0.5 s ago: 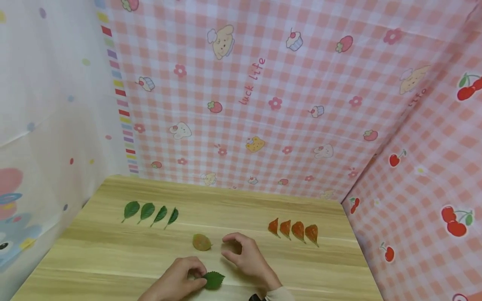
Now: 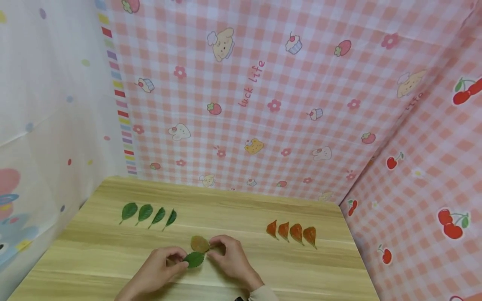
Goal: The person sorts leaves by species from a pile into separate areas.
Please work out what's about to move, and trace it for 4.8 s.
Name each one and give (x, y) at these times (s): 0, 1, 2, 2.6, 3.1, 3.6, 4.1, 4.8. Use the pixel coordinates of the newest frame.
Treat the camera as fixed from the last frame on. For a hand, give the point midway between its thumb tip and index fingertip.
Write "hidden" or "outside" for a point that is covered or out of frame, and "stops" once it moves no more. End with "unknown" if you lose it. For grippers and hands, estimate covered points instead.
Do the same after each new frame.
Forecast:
green leaf: (194, 259) (182, 228) (186, 220) stops
orange leaf with a yellowish underside: (200, 244) (200, 246) (200, 247) (201, 248) (206, 247) (218, 243) (230, 244) (242, 230)
left hand: (191, 258) (180, 231) (184, 224) stops
right hand: (208, 244) (210, 245) (210, 246) (212, 246) (216, 246) (226, 243) (235, 240) (246, 233)

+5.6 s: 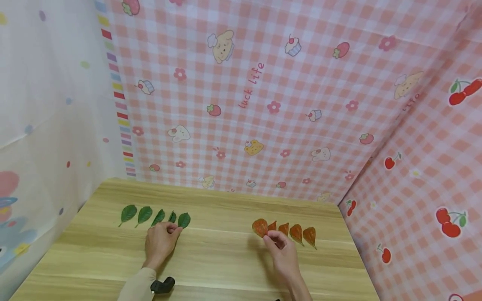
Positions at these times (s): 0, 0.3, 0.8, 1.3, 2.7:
orange leaf with a yellowish underside: (260, 227) (277, 228) (310, 228) (328, 230) (322, 236)
right hand: (263, 232) (277, 233) (307, 233) (324, 234) (320, 239)

